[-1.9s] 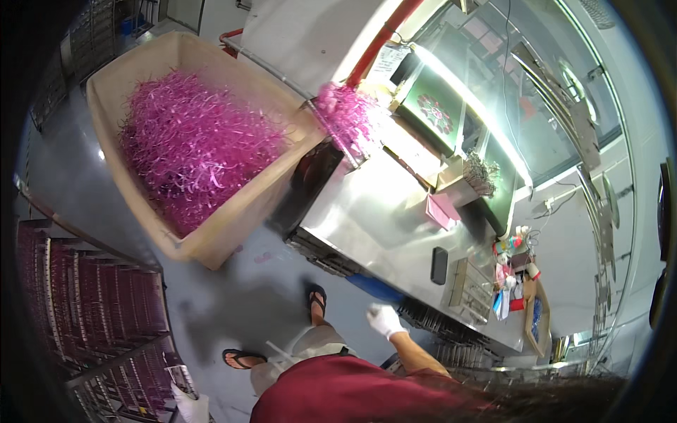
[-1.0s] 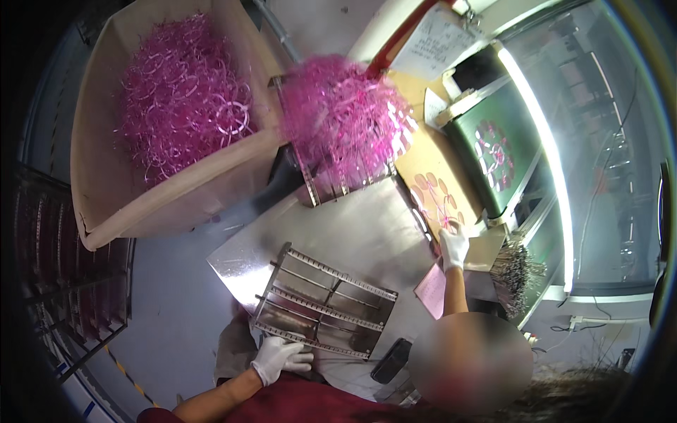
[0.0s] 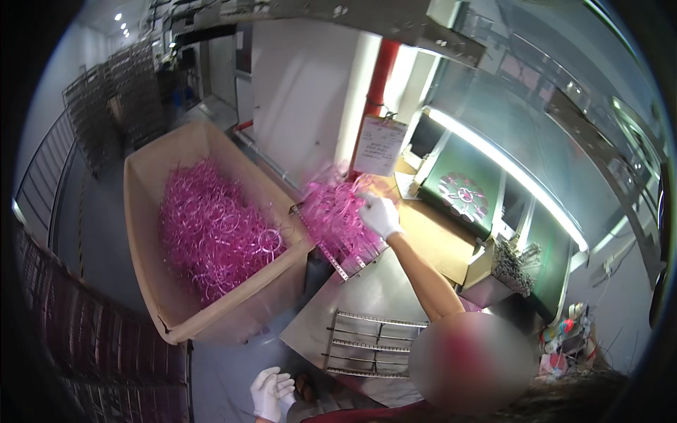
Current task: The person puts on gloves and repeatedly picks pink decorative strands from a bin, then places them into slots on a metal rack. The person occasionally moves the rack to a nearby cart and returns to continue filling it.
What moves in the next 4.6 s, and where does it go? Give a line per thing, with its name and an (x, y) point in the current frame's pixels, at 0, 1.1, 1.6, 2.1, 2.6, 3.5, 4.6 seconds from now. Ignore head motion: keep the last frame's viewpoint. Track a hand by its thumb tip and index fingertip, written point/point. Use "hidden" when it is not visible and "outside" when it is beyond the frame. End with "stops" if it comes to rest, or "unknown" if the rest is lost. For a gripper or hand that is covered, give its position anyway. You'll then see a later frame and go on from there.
pink plastic lens sprue: (360, 198) (356, 356) (341, 377) (360, 402) (356, 401) (383, 369) (383, 421)
stack of pink lenses: hidden (391, 369) (439, 354) (471, 366) (458, 408) (424, 359) (431, 382)
left hand: (275, 378)/(277, 371) (350, 365)/(351, 336) (333, 388)/(337, 367) (357, 421)/(369, 411) outside/(377, 422) (396, 341)/(415, 378) (387, 422)/outside
right hand: (359, 210)/(353, 200) (408, 350)/(389, 336) (417, 356)/(418, 351) (449, 380)/(451, 359) (460, 396)/(456, 385) (420, 351)/(410, 356) (416, 402)/(401, 381)

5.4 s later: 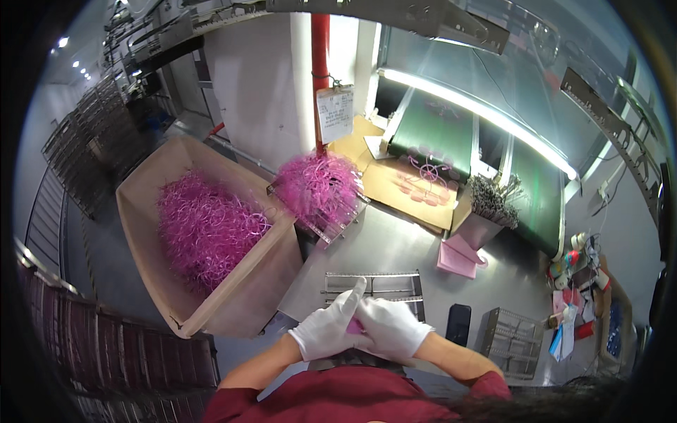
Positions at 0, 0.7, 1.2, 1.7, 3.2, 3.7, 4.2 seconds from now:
stack of pink lenses: (354, 326) (351, 287) (353, 279) (365, 270) (332, 276) (335, 271) (342, 279)
left hand: (370, 342)/(359, 279) (370, 305)/(362, 279) (370, 305)/(364, 273) (346, 296)/(346, 284) (336, 310)/(335, 306) (339, 309)/(338, 307) (336, 319)/(336, 315)
right hand: (358, 337)/(358, 309) (359, 328)/(359, 285) (360, 321)/(352, 290) (377, 293)/(366, 268) (325, 281)/(327, 269) (333, 288)/(331, 274) (342, 300)/(340, 281)

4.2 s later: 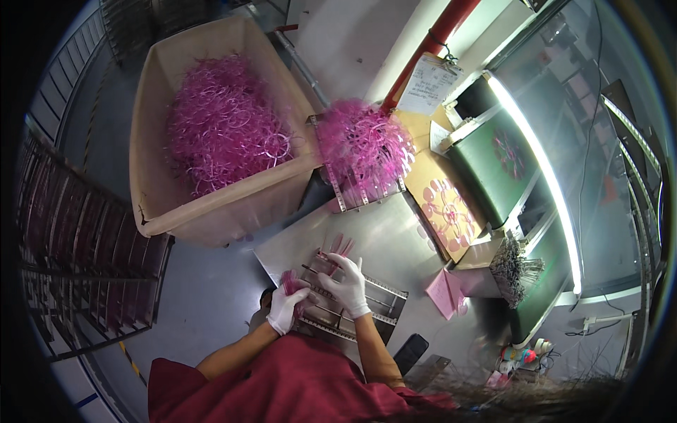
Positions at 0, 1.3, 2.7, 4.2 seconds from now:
pink plastic lens sprue: (450, 214) (450, 214) (448, 213) (277, 237)
stack of pink lenses: (334, 256) (360, 262) (354, 271) (354, 271)
left hand: (306, 290)/(308, 286) (324, 274)/(333, 238) (348, 292)/(365, 264) (297, 257)/(297, 195)
right hand: (322, 275)/(330, 255) (362, 276)/(367, 261) (447, 229)/(458, 220) (353, 247)/(351, 222)

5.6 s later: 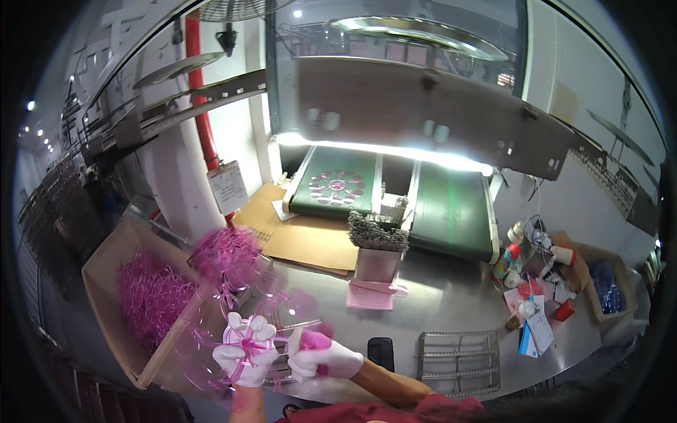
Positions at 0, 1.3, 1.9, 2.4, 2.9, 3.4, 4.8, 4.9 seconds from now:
pink plastic lens sprue: (246, 345) (268, 397) (207, 407) (134, 327) (141, 369) hidden hidden hidden
stack of pink lenses: (314, 342) (338, 396) (231, 410) (244, 359) (205, 372) (228, 351) (234, 314) (242, 317)
left hand: (237, 355)/(228, 331) (275, 402)/(294, 405) (233, 402)/(248, 385) (172, 332)/(154, 328) (168, 378)/(131, 385) (224, 362)/(198, 312) (250, 334)/(247, 308) (255, 339)/(252, 310)
right hand: (306, 368)/(287, 362) (345, 395)/(321, 390) (246, 404)/(232, 389) (231, 359)/(225, 354) (198, 382)/(184, 362) (216, 369)/(213, 355) (252, 353)/(235, 315) (257, 358)/(235, 321)

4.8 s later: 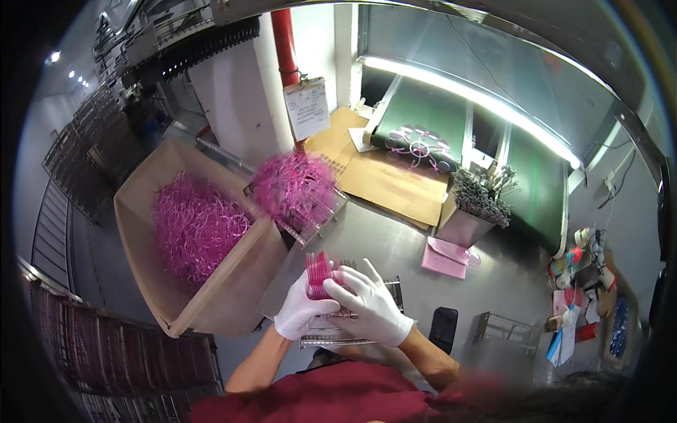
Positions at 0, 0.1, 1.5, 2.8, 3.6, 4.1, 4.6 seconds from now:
stack of pink lenses: (318, 275) (328, 280) (379, 269) (327, 320) (332, 318) (385, 300) (380, 295)
left hand: (336, 302)/(333, 266) (340, 309)/(339, 269) (346, 332)/(341, 329) (330, 329)/(324, 322) (353, 338)/(347, 304) (399, 315)/(375, 283) (368, 303)/(374, 279)
right hand: (333, 324)/(324, 281) (336, 328)/(322, 287) (379, 279)/(375, 265) (376, 308)/(375, 281) (357, 350)/(355, 308) (387, 333)/(393, 299) (380, 313)/(381, 297)

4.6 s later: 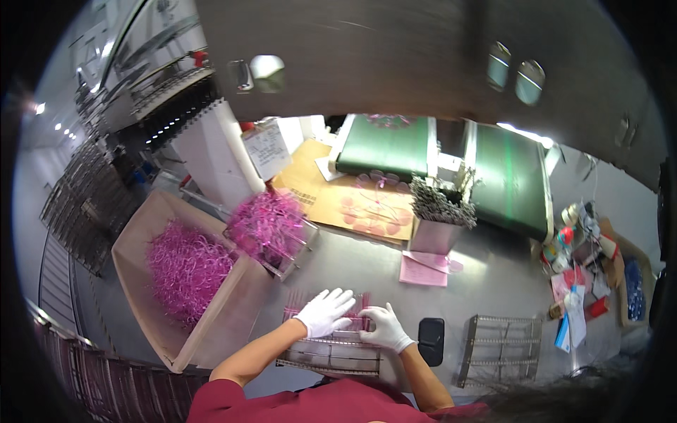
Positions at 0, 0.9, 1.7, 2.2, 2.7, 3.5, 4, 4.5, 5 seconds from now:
left hand: (348, 323)/(351, 299) (354, 332)/(358, 306) (384, 303)/(391, 286) (358, 291)/(360, 273) (360, 294)/(361, 273) (345, 354)/(348, 332) (327, 372)/(338, 361) (329, 371)/(334, 365) (388, 247)/(391, 239)
right hand: (361, 331)/(361, 316) (391, 324)/(388, 306) (404, 349)/(403, 339) (396, 389)/(395, 386) (394, 341)/(392, 337) (382, 324)/(388, 313) (309, 305)/(312, 295) (310, 311)/(315, 311) (322, 336)/(327, 335)

